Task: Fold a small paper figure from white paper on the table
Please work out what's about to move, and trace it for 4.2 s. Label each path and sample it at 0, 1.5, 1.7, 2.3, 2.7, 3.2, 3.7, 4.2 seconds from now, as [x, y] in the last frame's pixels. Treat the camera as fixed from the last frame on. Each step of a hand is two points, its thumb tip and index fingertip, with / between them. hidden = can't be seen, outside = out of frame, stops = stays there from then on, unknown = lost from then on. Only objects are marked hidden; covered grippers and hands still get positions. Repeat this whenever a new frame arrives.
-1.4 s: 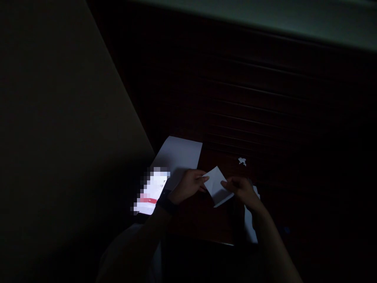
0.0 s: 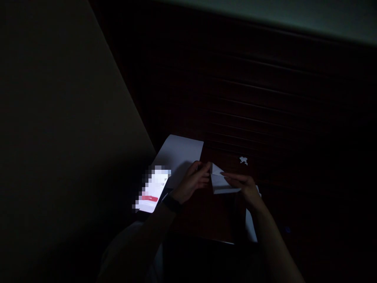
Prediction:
small creased white paper: [220, 181] [214, 180] [213, 181] [212, 194] [211, 192] [217, 177] [217, 178] [213, 185]
left hand: [209, 167]/[210, 167] [216, 175]/[215, 169] [215, 174]/[215, 173] [216, 184]/[216, 183] [215, 177]/[215, 184] [214, 177]/[213, 166] [217, 180]/[216, 171] [212, 171]/[215, 162]
right hand: [229, 180]/[224, 175] [221, 181]/[219, 182] [218, 183]/[219, 184] [220, 183]/[220, 181] [221, 183]/[224, 186] [230, 174]/[229, 175] [229, 175]/[227, 178] [226, 179]/[225, 181]

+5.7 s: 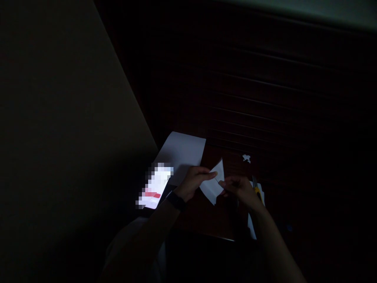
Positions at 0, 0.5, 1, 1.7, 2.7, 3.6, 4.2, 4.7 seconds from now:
small creased white paper: [213, 182] [217, 190] [216, 186] [217, 184] stops
left hand: [216, 174]/[216, 178] [222, 185]/[220, 186] [221, 181]/[221, 177] [220, 175]/[222, 171] [219, 175]/[224, 172] stops
right hand: [224, 182]/[221, 184] [227, 183]/[224, 180] [228, 176]/[227, 179] [226, 176]/[225, 177] [227, 175]/[227, 179] [230, 177]/[232, 178] [230, 176]/[231, 175] [231, 175]/[231, 174]

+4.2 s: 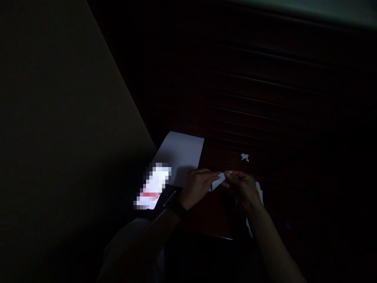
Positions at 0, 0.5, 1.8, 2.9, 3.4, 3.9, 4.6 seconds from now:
small creased white paper: [217, 182] [218, 182] [217, 183] [217, 186] [213, 185] [212, 186] [210, 181]
left hand: [219, 177]/[224, 174] [217, 176]/[223, 173] [218, 176]/[225, 175] [218, 177]/[224, 173] [215, 173]/[219, 171] [215, 172]/[217, 169] [212, 168]/[214, 166]
right hand: [228, 174]/[229, 174] [229, 174]/[229, 173] [229, 174]/[230, 174] [229, 174]/[230, 176] [221, 178]/[222, 184] [219, 179]/[221, 186] [216, 182]/[216, 190]

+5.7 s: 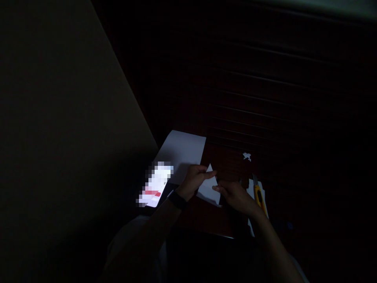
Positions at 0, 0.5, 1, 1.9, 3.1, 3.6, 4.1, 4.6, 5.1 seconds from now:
small creased white paper: [209, 187] [207, 188] [206, 190] [217, 191] [216, 190] [216, 190] [216, 186] [217, 196] [217, 199]
left hand: [216, 173]/[213, 178] [216, 172]/[214, 175] [212, 165]/[214, 171] [221, 183]/[218, 185] [221, 179]/[225, 176] [220, 179]/[225, 177] [218, 175]/[221, 176] [224, 183]/[222, 182] [223, 187]/[220, 188]
right hand: [217, 188]/[217, 194] [216, 188]/[219, 196] [215, 190]/[217, 198] [225, 180]/[229, 185] [231, 176]/[236, 180] [231, 174]/[235, 178] [236, 169]/[233, 175] [231, 173]/[232, 182] [232, 171]/[233, 182]

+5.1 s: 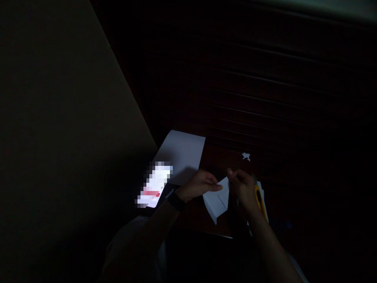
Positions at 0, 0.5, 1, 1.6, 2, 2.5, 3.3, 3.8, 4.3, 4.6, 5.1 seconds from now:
small creased white paper: [217, 199] [214, 187] [208, 192] [208, 191] [209, 188] [209, 187] [210, 182] [219, 172] [220, 179] [218, 182] [214, 192]
left hand: [223, 187]/[219, 188] [218, 175]/[217, 177] [218, 170]/[217, 173] [211, 163]/[213, 170] [206, 161]/[210, 164] [209, 163]/[212, 167] [208, 161]/[211, 165] [221, 176]/[221, 165] [220, 177]/[223, 175] [216, 179]/[219, 176] [213, 180]/[220, 175]
right hand: [232, 171]/[233, 182] [221, 181]/[224, 189] [216, 185]/[220, 194] [216, 187]/[220, 195] [217, 185]/[220, 191] [219, 184]/[221, 190] [218, 182]/[216, 172] [228, 173]/[226, 170] [229, 173]/[228, 174] [231, 177]/[229, 170] [234, 182]/[230, 177]

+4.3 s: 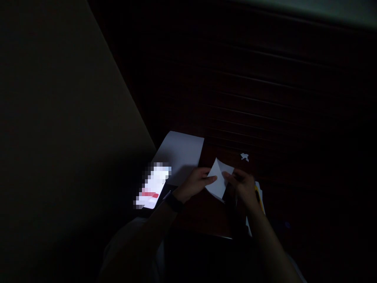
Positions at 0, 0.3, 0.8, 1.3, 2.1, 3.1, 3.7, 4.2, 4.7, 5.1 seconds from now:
small creased white paper: [219, 179] [217, 182] [213, 192] [212, 193] [211, 192] [217, 175] [219, 167] [217, 166] [220, 163] [223, 168]
left hand: [219, 177]/[222, 175] [215, 179]/[218, 176] [212, 180]/[219, 175] [215, 181]/[219, 180] [217, 181]/[218, 179] [214, 167]/[215, 174] [214, 171]/[214, 174] [211, 167]/[212, 168] [216, 174]/[215, 169] [216, 177]/[216, 174]
right hand: [228, 173]/[227, 174] [230, 177]/[228, 170] [233, 182]/[229, 177] [231, 180]/[227, 178] [228, 177]/[230, 183] [223, 177]/[225, 181] [227, 174]/[225, 173] [222, 178]/[224, 169] [228, 174]/[228, 175] [226, 176]/[223, 172]

